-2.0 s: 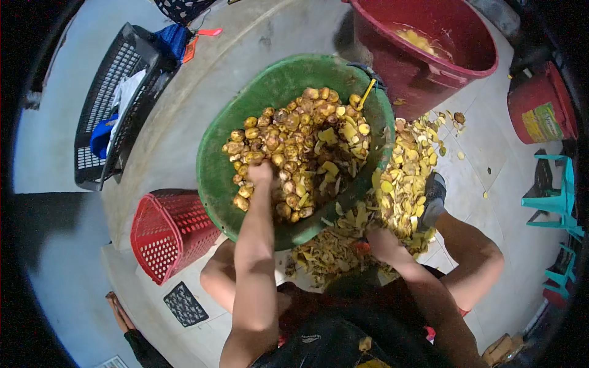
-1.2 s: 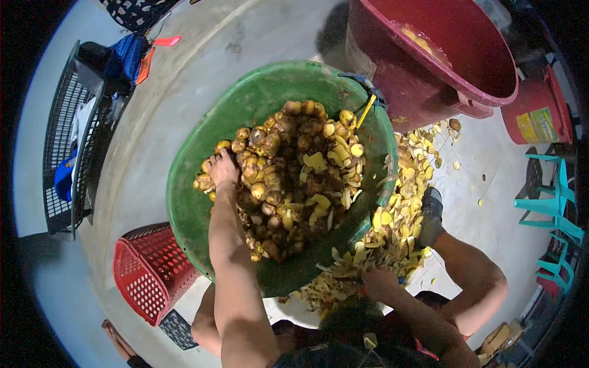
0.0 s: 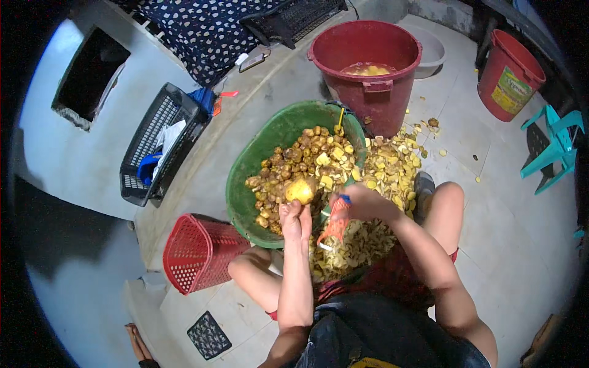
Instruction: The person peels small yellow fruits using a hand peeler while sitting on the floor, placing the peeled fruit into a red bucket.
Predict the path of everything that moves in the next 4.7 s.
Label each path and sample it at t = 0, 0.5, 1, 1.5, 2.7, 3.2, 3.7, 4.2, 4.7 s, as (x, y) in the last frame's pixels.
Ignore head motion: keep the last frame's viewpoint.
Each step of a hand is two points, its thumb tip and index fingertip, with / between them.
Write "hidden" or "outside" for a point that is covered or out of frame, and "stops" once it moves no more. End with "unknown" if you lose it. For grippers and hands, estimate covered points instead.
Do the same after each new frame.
blue-handled knife: (341, 198) (337, 207) (325, 206) (351, 174) (321, 170) (334, 158) (353, 152) (327, 168) (331, 162)
orange hand peeler: (335, 227) (339, 242) (333, 216) (340, 196) (327, 201) (333, 192) (347, 184) (330, 199) (332, 190)
yellow potato: (300, 191) (296, 199) (307, 206) (293, 207) (321, 215) (316, 214) (319, 215) (316, 216) (344, 228)
left hand: (292, 203)/(294, 193) (287, 209)/(286, 187) (319, 211)/(303, 195) (282, 208)/(286, 194) (312, 231)/(316, 200) (305, 228)/(311, 201) (303, 232)/(315, 200) (312, 227)/(313, 201) (330, 221)/(346, 218)
right hand: (334, 221)/(336, 207) (337, 238)/(333, 225) (336, 202)/(336, 198) (343, 188)/(348, 175) (322, 170)/(327, 166) (333, 166)/(338, 170) (348, 159)/(354, 163) (327, 169)/(334, 168) (339, 166)/(344, 163)

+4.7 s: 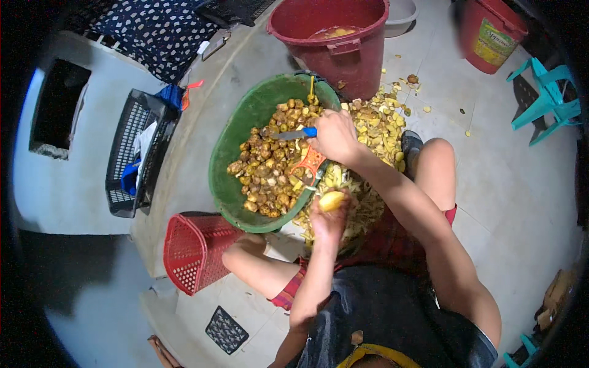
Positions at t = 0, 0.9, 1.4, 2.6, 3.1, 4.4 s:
blue-handled knife: (306, 132) (310, 146) (325, 119) (311, 132) (339, 114) (311, 136)
orange hand peeler: (311, 162) (318, 181) (323, 155) (317, 173) (332, 151) (316, 178)
yellow potato: (332, 201) (312, 200) (299, 193) stops
left hand: (316, 195)/(333, 190) (319, 214)/(307, 180) (293, 212)/(297, 178) (286, 212)/(294, 177) (284, 211)/(304, 173) (290, 210)/(296, 181)
right hand: (315, 135)/(321, 132) (308, 150)/(316, 143) (319, 130)/(326, 135) (308, 143)/(318, 142) (326, 124)/(337, 129) (306, 147)/(314, 141)

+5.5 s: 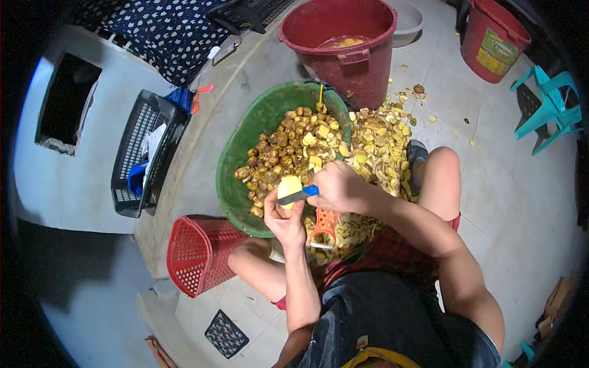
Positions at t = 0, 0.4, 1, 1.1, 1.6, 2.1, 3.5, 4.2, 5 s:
blue-handled knife: (307, 191) (323, 162) (325, 139) (336, 128) (339, 126) (320, 178) (336, 161) (376, 128) (365, 161)
orange hand peeler: (324, 224) (334, 200) (329, 182) (333, 167) (334, 167) (331, 207) (342, 197) (369, 160) (360, 184)
yellow potato: (289, 190) (283, 196) (314, 209) (317, 205) (297, 199) (290, 197) (299, 189) (309, 27) hidden
left hand: (301, 199)/(279, 188) (289, 206)/(275, 188) (318, 218)/(304, 197) (320, 221)/(310, 198) (281, 213)/(292, 187) (296, 208)/(279, 187) (313, 192)/(291, 182) (326, 93)/(321, 91) (275, 162)/(265, 151)
right hand: (314, 198)/(323, 189) (326, 173)/(339, 171) (321, 147)/(338, 151) (333, 138)/(345, 142) (332, 137)/(344, 141) (324, 181)/(333, 175) (342, 165)/(351, 167) (370, 135)/(379, 137) (365, 167)/(372, 158)

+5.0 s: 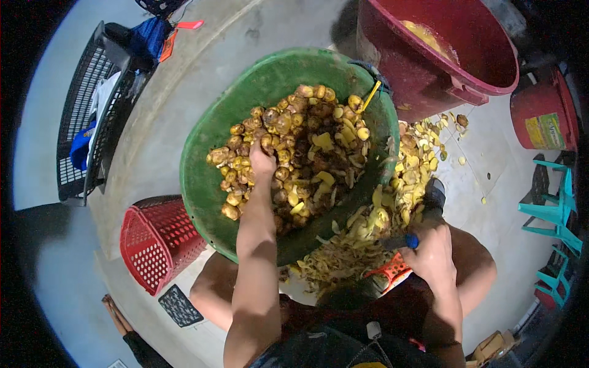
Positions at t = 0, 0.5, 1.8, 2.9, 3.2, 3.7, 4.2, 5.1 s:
blue-handled knife: (408, 241) (397, 247) (393, 252) (358, 252) (344, 266) (425, 239) (425, 220) (355, 268)
orange hand peeler: (390, 270) (387, 279) (387, 284) (361, 284) (369, 282) (389, 278) (392, 256) (357, 296)
brown unpeeled potato: (260, 140) (299, 188) hidden hidden hidden hidden hidden hidden
blemished yellow potato: hidden hidden hidden (303, 192) (342, 210) (343, 251) (339, 288) (328, 290)
left hand: (267, 151)/(258, 133) (291, 193)/(296, 184) (237, 202)/(231, 194) (296, 202)/(290, 180) (346, 218)/(341, 193) (348, 270)/(344, 229) (320, 309)/(339, 266) (326, 313)/(316, 270)
right hand: (405, 251)/(417, 240) (397, 255)/(406, 245) (400, 254)/(406, 252) (371, 262)/(376, 254) (365, 262)/(369, 261) (409, 250)/(419, 250) (409, 226)/(411, 230) (368, 272)/(374, 271)

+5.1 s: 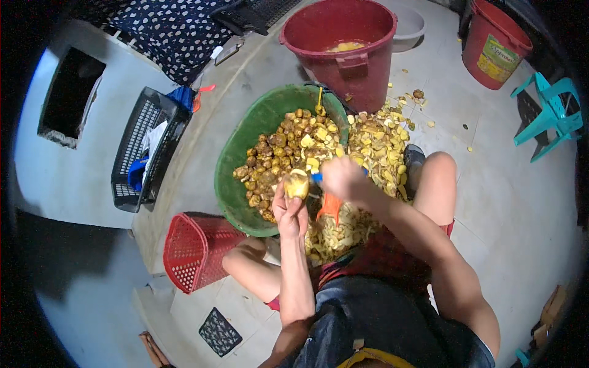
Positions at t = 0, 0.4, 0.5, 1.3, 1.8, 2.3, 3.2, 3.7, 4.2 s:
blue-handled knife: (317, 177) (312, 191) (322, 164) (318, 178) (317, 181) (315, 191) (322, 161) (321, 163) (314, 187)
orange hand peeler: (330, 205) (330, 219) (334, 197) (332, 205) (329, 211) (329, 216) (333, 195) (332, 197) (327, 222)
left hand: (297, 199)/(288, 177) (288, 199)/(283, 175) (291, 203)/(288, 178) (279, 210)/(289, 184) (292, 209)/(281, 176) (295, 206)/(279, 178) (302, 205)/(294, 182) (302, 207)/(290, 183) (299, 198)/(280, 185)
right hand: (328, 179)/(333, 178) (323, 187)/(331, 185) (328, 175)/(337, 174) (332, 174)/(336, 175) (325, 183)/(335, 178) (323, 190)/(330, 186) (332, 167)/(336, 168) (336, 168)/(339, 168) (320, 192)/(330, 187)

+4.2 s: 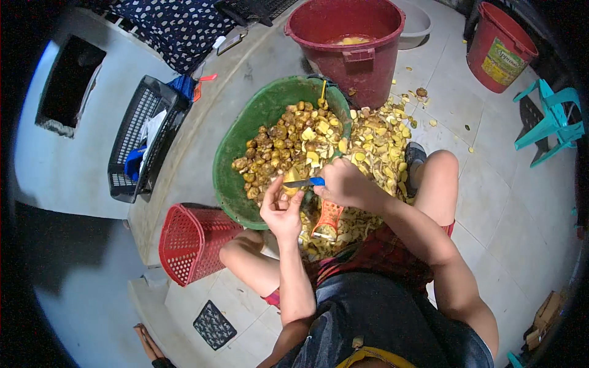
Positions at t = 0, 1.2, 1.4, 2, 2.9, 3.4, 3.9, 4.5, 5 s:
blue-handled knife: (315, 181) (330, 131) (344, 123) (339, 126) (322, 136) (319, 141) (320, 143) (339, 126) (338, 131)
orange hand peeler: (328, 217) (331, 170) (340, 159) (333, 163) (328, 175) (325, 181) (323, 182) (333, 162) (332, 170)
blemished yellow potato: (292, 182) (311, 198) (315, 198) (308, 194) (316, 195) (313, 196) (313, 197) (309, 188) (281, 190)
left hand: (300, 192)/(280, 177) (309, 212)/(305, 191) (311, 210)/(304, 190) (297, 206)/(300, 189) (310, 210)/(312, 181) (311, 210)/(308, 179) (311, 209)/(307, 178) (293, 205)/(303, 182) (268, 182)/(284, 182)
right hand: (321, 186)/(332, 181) (330, 139)/(333, 141) (337, 135)/(340, 142) (336, 136)/(339, 140) (333, 138)/(339, 142) (328, 141)/(336, 142) (327, 137)/(332, 140) (335, 130)/(340, 134) (335, 138)/(344, 139)

